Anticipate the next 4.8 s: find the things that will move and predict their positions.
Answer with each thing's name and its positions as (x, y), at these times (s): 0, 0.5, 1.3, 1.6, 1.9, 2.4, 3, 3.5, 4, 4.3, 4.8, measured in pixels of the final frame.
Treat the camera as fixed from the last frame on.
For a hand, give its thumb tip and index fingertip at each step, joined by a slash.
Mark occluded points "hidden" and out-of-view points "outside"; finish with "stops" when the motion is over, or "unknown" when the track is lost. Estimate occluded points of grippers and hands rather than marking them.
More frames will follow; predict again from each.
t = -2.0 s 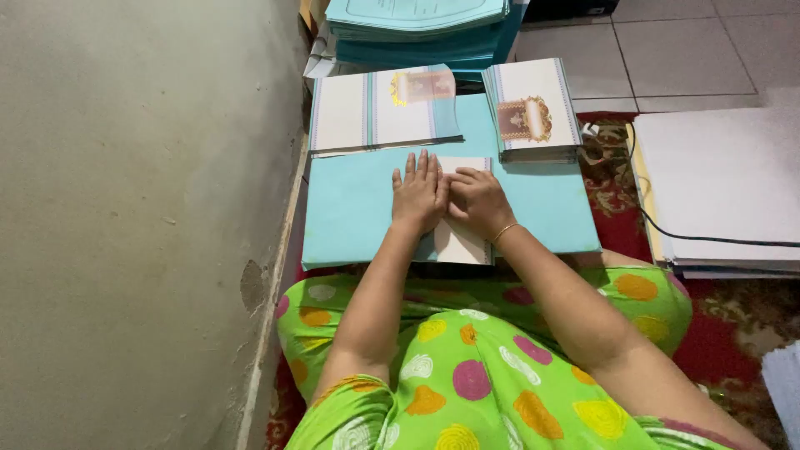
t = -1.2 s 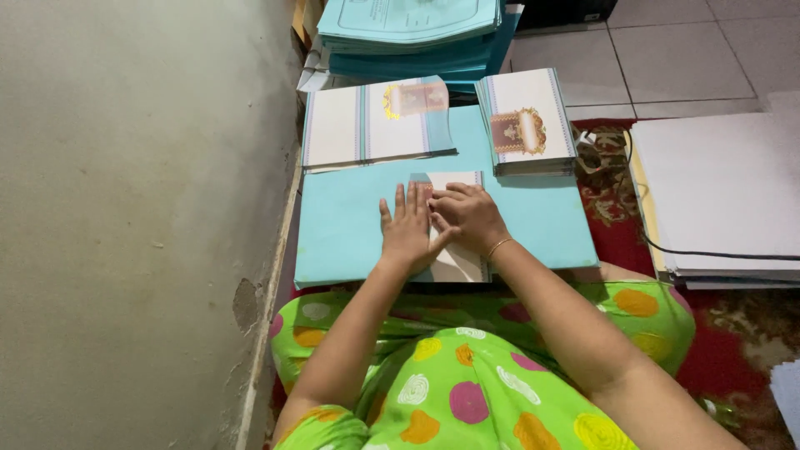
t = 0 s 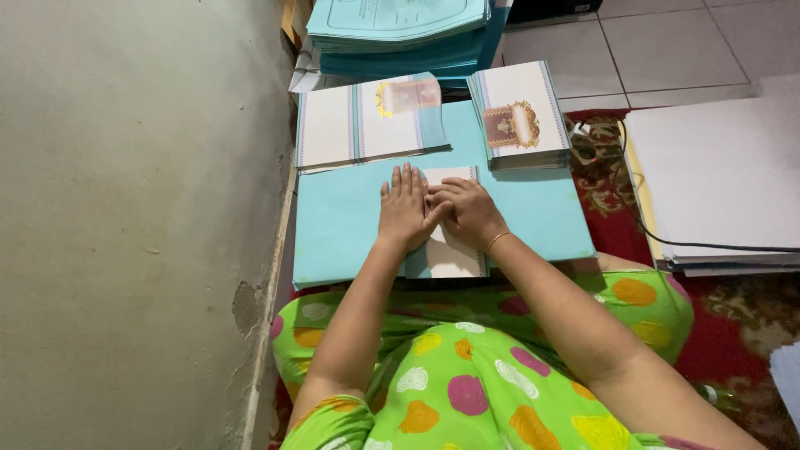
left hand: (452, 208)/(417, 171) (450, 200)/(418, 168) (448, 220)/(428, 193) (445, 220)/(428, 192) (446, 221)/(427, 192) (446, 222)/(427, 193) (448, 223)/(427, 192) (448, 223)/(429, 193) (423, 213)/(398, 183) (429, 218)/(412, 186) (433, 219)/(420, 188)
right hand: (439, 212)/(430, 203) (437, 212)/(433, 203) (465, 270)/(472, 235) (445, 195)/(456, 167) (464, 257)/(472, 223) (448, 206)/(458, 176) (448, 198)/(458, 170) (454, 221)/(461, 192) (459, 242)/(473, 218) (427, 209)/(424, 182) (435, 211)/(442, 182)

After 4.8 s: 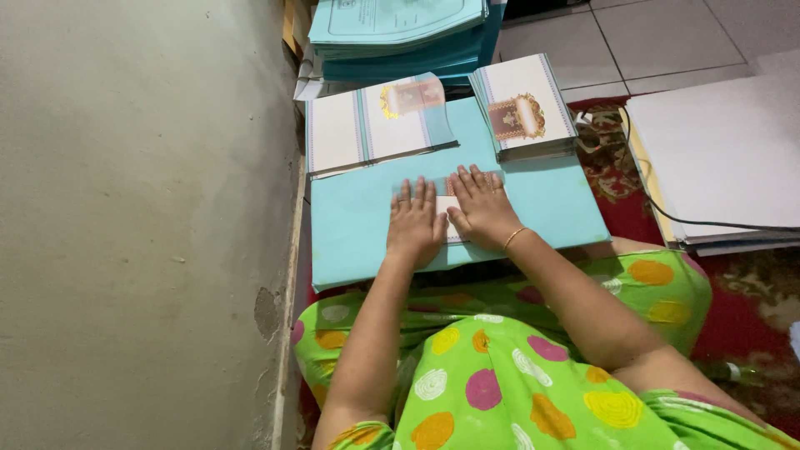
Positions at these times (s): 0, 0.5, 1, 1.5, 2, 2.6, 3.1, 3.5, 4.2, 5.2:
cream invitation card with teal stripes and gold-maroon ornament: (450, 211) (452, 209) (450, 210) (451, 209) (451, 210) (468, 281) (449, 227) stops
left hand: (447, 215)/(431, 184) (448, 213)/(426, 184) (452, 219)/(442, 188) (451, 220)/(443, 188) (453, 217)/(438, 188) (400, 298)/(417, 263) (409, 241)/(385, 207) (441, 224)/(428, 197) stops
right hand: (447, 207)/(452, 178) (457, 205)/(471, 176) (447, 218)/(445, 190) (452, 216)/(446, 188) (454, 216)/(447, 192) (527, 270)/(498, 243) (488, 219)/(495, 180) (450, 213)/(458, 187) (455, 248)/(448, 219) (469, 198)/(467, 174)

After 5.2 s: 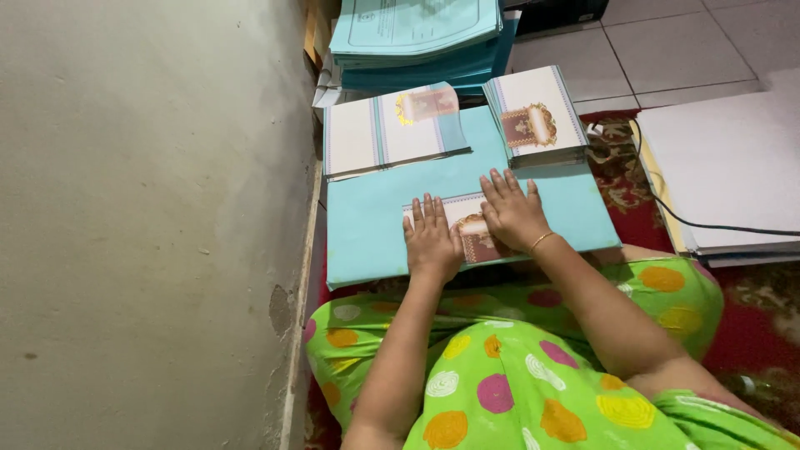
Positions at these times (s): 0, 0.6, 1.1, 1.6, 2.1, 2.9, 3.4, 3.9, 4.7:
cream invitation card with teal stripes and gold-maroon ornament: (462, 231) (462, 231) (463, 232) (461, 234) (462, 234) (462, 234) (463, 235) (456, 239) (447, 204)
left hand: (456, 227)/(438, 200) (457, 227)/(438, 201) (471, 234)/(444, 203) (440, 211)/(402, 194) (445, 216)/(415, 194) (502, 272)/(482, 226) (491, 271)/(477, 220) (426, 230)/(399, 205) (456, 251)/(460, 232)
right hand: (482, 204)/(480, 180) (490, 210)/(497, 184) (477, 216)/(487, 183) (482, 217)/(487, 186) (482, 216)/(486, 186) (482, 215)/(487, 186) (483, 217)/(487, 189) (483, 216)/(484, 186) (494, 231)/(498, 189)

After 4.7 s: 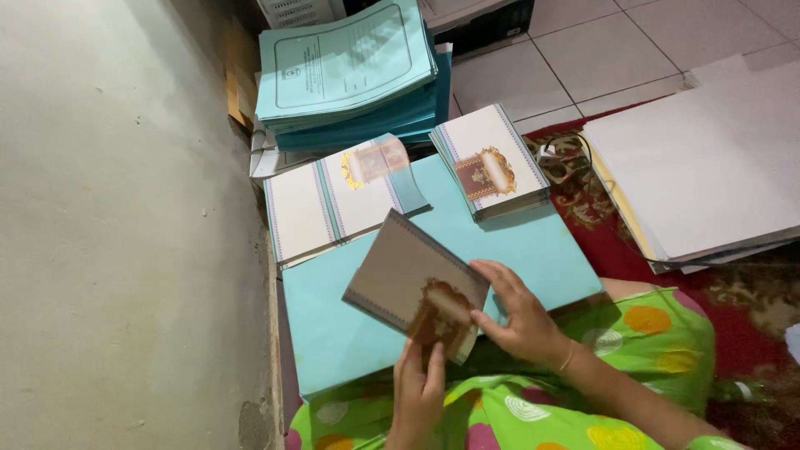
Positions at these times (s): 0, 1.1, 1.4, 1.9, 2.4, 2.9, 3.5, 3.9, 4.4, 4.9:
cream invitation card with teal stripes and gold-maroon ornament: (418, 286) (489, 151) stops
cream invitation card with teal stripes and gold-maroon ornament: (344, 198) (344, 198) (344, 198) (338, 193) (367, 249) (410, 318) (408, 308) stops
left hand: (438, 345)/(438, 317) (461, 184)/(453, 174) (356, 237)/(334, 208) (344, 236)/(333, 221) (384, 295)/(363, 279) (423, 306)/(380, 281) (413, 292)/(379, 269) stops
right hand: (474, 311)/(470, 264) (512, 183)/(532, 162) (455, 212)/(448, 200) (399, 218)/(396, 197) (450, 257)/(439, 253) (492, 352)/(480, 316) (458, 350)/(461, 300) (413, 259)/(424, 225) (417, 274)/(432, 235) (459, 351)/(467, 299)

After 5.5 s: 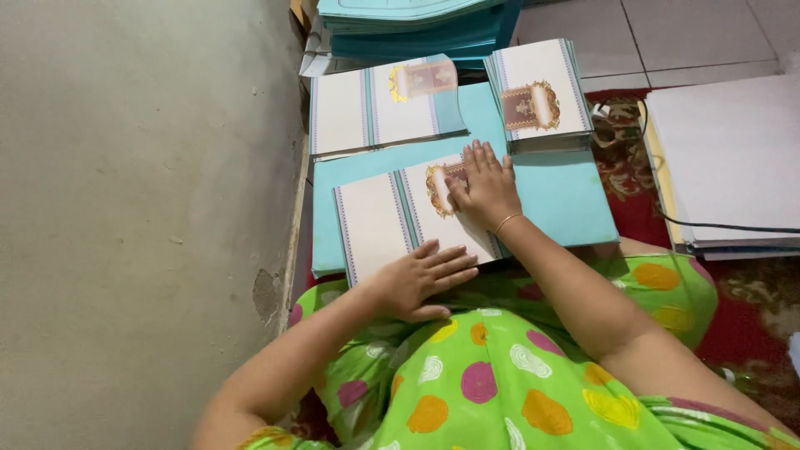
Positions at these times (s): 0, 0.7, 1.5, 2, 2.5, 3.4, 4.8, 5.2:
left hand: (454, 315)/(476, 271) (448, 276)/(455, 222) (420, 200)/(398, 169) (443, 217)/(421, 184) (433, 195)/(406, 174) (432, 193)/(404, 173) (459, 275)/(463, 226) (421, 211)/(401, 170)
right hand: (445, 180)/(465, 149) (447, 178)/(465, 150) (450, 178)/(465, 152) (450, 177)/(466, 150) (457, 290)/(457, 240) (456, 181)/(463, 149) (460, 187)/(468, 154) (461, 190)/(469, 157)

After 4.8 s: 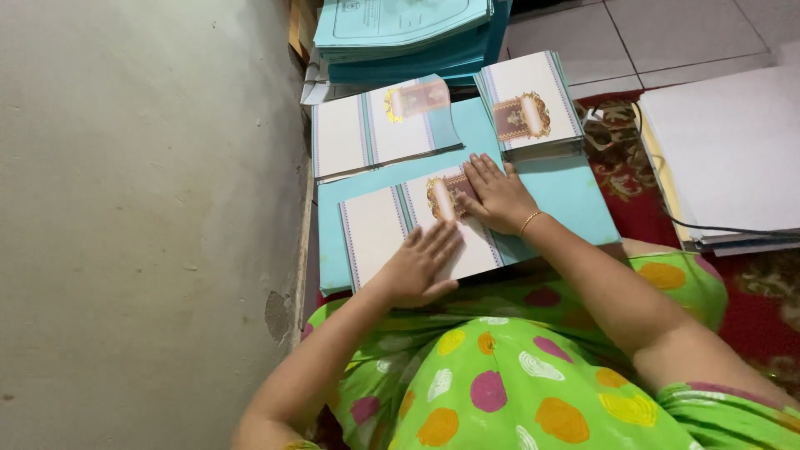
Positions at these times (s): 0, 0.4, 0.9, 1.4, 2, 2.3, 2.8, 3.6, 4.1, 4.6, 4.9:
cream invitation card with teal stripes and gold-maroon ornament: (430, 230) (431, 232) (433, 232) (433, 232) (432, 230) (434, 229) (434, 230) (481, 199) (459, 229) stops
left hand: (461, 285)/(462, 237) (420, 225)/(399, 187) (427, 235)/(418, 195) (450, 269)/(451, 221) (449, 258)/(445, 214) (442, 228)/(402, 203) (391, 298)/(368, 248) (533, 271)/(473, 197) (395, 221)/(365, 205) (455, 204)/(425, 184) (491, 250)/(455, 223)
right hand: (458, 199)/(464, 167) (459, 201)/(465, 169) (460, 201)/(465, 169) (459, 200)/(465, 169) (459, 199)/(466, 168) (461, 201)/(467, 169) (462, 198)/(466, 170) (484, 179)/(476, 165) (465, 195)/(469, 176) stops

